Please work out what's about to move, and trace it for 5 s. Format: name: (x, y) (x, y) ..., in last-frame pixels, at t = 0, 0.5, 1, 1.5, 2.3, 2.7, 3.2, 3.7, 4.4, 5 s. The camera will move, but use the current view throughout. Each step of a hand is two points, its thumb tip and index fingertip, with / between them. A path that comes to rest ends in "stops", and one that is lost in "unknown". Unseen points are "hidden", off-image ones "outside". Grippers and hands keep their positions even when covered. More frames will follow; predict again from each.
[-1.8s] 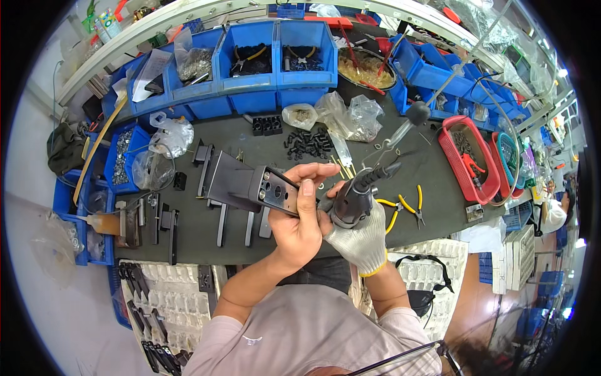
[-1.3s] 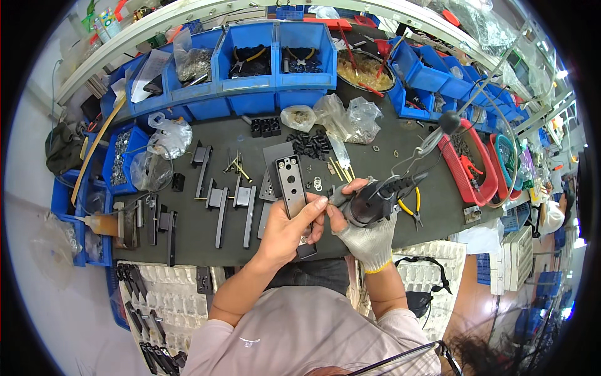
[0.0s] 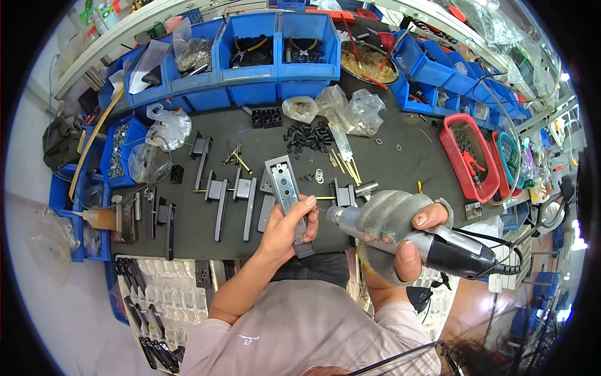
silver and black electric screwdriver: (418, 242) (413, 236) (414, 232) (410, 246) (389, 247) (395, 245) (395, 242) (392, 240) (394, 240) (395, 236)
left hand: (309, 199)/(312, 206) (312, 199)/(312, 208) (312, 200)/(315, 210) (298, 186)/(322, 197) stops
right hand: (402, 255)/(416, 220) (400, 248)/(411, 213) (400, 238)/(410, 208) (413, 268)/(416, 227) (369, 264)/(378, 230) (384, 264)/(388, 228) (382, 259)/(386, 227) (378, 259)/(383, 225) (384, 262)/(387, 227) (382, 245)/(383, 216)

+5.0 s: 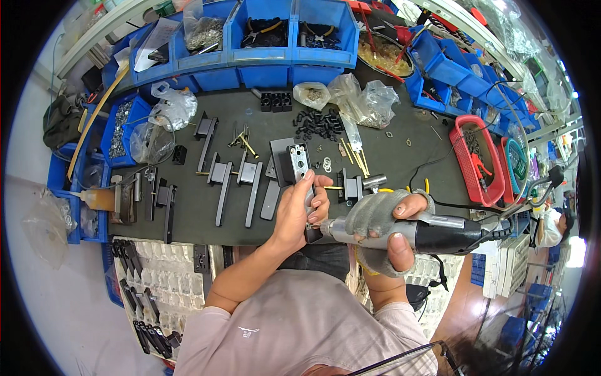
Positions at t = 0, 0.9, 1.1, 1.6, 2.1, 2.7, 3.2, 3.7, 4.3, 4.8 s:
dark gray metal door handle assembly: (300, 188) (297, 202) (297, 204) (297, 203) (299, 204) (300, 203) (300, 201) (305, 195) (301, 193) (300, 190)
silver and black electric screwdriver: (408, 234) (432, 226) (428, 227) (429, 235) (420, 237) (420, 236) (421, 234) (416, 249) (401, 247) (398, 249)
left hand: (308, 173)/(330, 185) (315, 201)/(327, 205) (320, 208)/(328, 213) (310, 200)/(323, 210) (312, 200)/(325, 207) (313, 199)/(325, 208) (314, 198)/(329, 209) (307, 182)/(334, 192) (303, 177)/(332, 187) (302, 174)/(331, 185)
right hand: (396, 242)/(396, 212) (439, 232)/(442, 202) (434, 235)/(438, 204) (433, 242)/(440, 209) (415, 257)/(421, 219) (414, 258)/(422, 218) (415, 244)/(421, 213) (414, 278)/(416, 231) (382, 264)/(390, 230) (369, 269)/(384, 240)

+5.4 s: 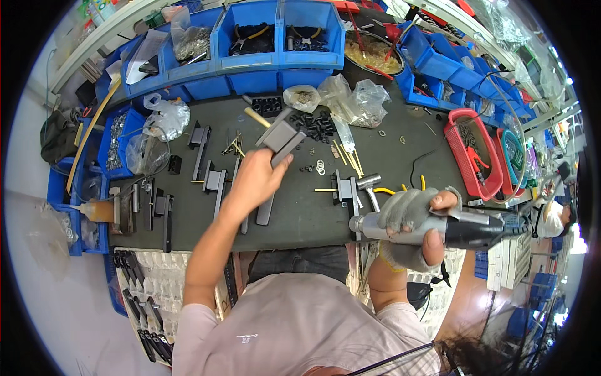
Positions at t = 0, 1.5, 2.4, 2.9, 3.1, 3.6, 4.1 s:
dark gray metal door handle assembly: (277, 149) (304, 188) (303, 198) (308, 215) (308, 215) (305, 199) (310, 189)
silver and black electric screwdriver: (432, 227) (425, 236) (416, 231) (416, 211) (412, 206) (391, 173) (371, 171)
left hand: (290, 158)/(283, 155) (320, 196)/(317, 211) (319, 202)/(317, 223) (314, 202)/(325, 235) (316, 203)/(326, 236) (319, 203)/(325, 220) (333, 204)/(337, 216)
right hand: (433, 234)/(438, 194) (423, 254)/(424, 212) (406, 245)/(408, 206) (399, 215)/(412, 183) (389, 205)/(397, 175) (347, 178)/(371, 154) (333, 178)/(353, 161)

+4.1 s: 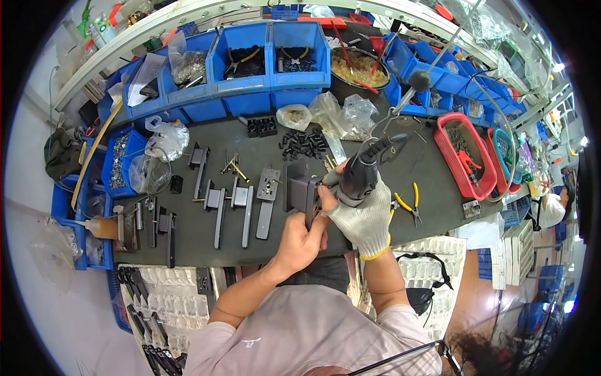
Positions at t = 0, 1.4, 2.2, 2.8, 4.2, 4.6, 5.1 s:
dark gray metal door handle assembly: (304, 202) (290, 199) (288, 207) (291, 208) (308, 226) (307, 224) (305, 200)
silver and black electric screwdriver: (358, 180) (415, 227) (405, 226) (406, 229) (402, 213) (406, 210) (357, 182)
left hand: (326, 214)/(331, 226) (310, 199)/(313, 209) (310, 205)/(312, 208) (313, 208)/(314, 208) (311, 211)/(325, 245) (313, 211)/(325, 244) (325, 215)/(327, 234)
right hand: (323, 189)/(340, 173) (400, 230)/(413, 204) (391, 229)/(404, 204) (393, 234)/(403, 207) (384, 214)/(401, 187) (391, 209)/(405, 183) (323, 194)/(338, 175)

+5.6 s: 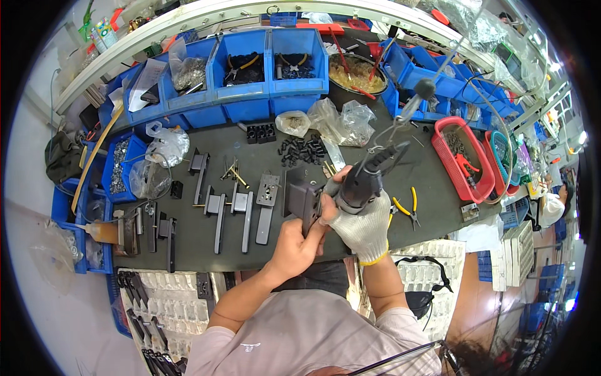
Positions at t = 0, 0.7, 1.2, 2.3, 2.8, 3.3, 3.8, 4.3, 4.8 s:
dark gray metal door handle assembly: (305, 207) (290, 200) (291, 215) (294, 217) (299, 227) (300, 225) (301, 223) (297, 204) (291, 199)
silver and black electric screwdriver: (359, 188) (365, 195) (408, 233) (403, 233) (404, 225) (396, 213) (403, 202) (351, 186) (355, 188)
left hand: (323, 221)/(321, 234) (318, 201)/(323, 203) (308, 214)/(312, 225) (312, 214)/(319, 226) (304, 214)/(324, 229) unknown
right hand: (326, 200)/(340, 182) (333, 210)/(347, 186) (394, 238)/(406, 213) (389, 235)/(401, 212) (389, 225)/(405, 202) (377, 208)/(395, 186) (369, 203)/(384, 180) (318, 200)/(331, 180) (322, 203)/(336, 182)

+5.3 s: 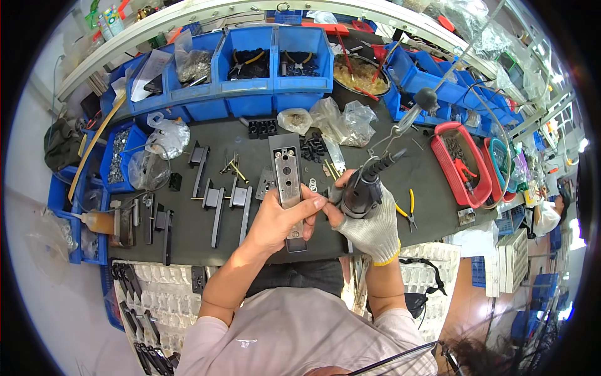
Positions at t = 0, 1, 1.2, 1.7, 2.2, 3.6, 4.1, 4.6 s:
dark gray metal door handle assembly: (289, 190) (291, 209) (292, 210) (291, 211) (292, 211) (296, 214) stops
silver and black electric screwdriver: (361, 195) (406, 239) (406, 236) (405, 236) (405, 235) (410, 237) (410, 233) (426, 239)
left hand: (319, 199)/(319, 205) (304, 202)/(307, 211) (305, 202)/(309, 211) (305, 203)/(311, 210) (307, 205)/(311, 211) (312, 210)/(314, 219) (308, 205)/(314, 225) (313, 211)/(303, 232)
right hand: (330, 207)/(345, 187) (388, 247)/(407, 220) (392, 247)/(410, 220) (391, 247)/(411, 221) (394, 246)/(410, 217) (402, 247)/(413, 218) (404, 238)/(414, 213) (425, 239)/(437, 217)

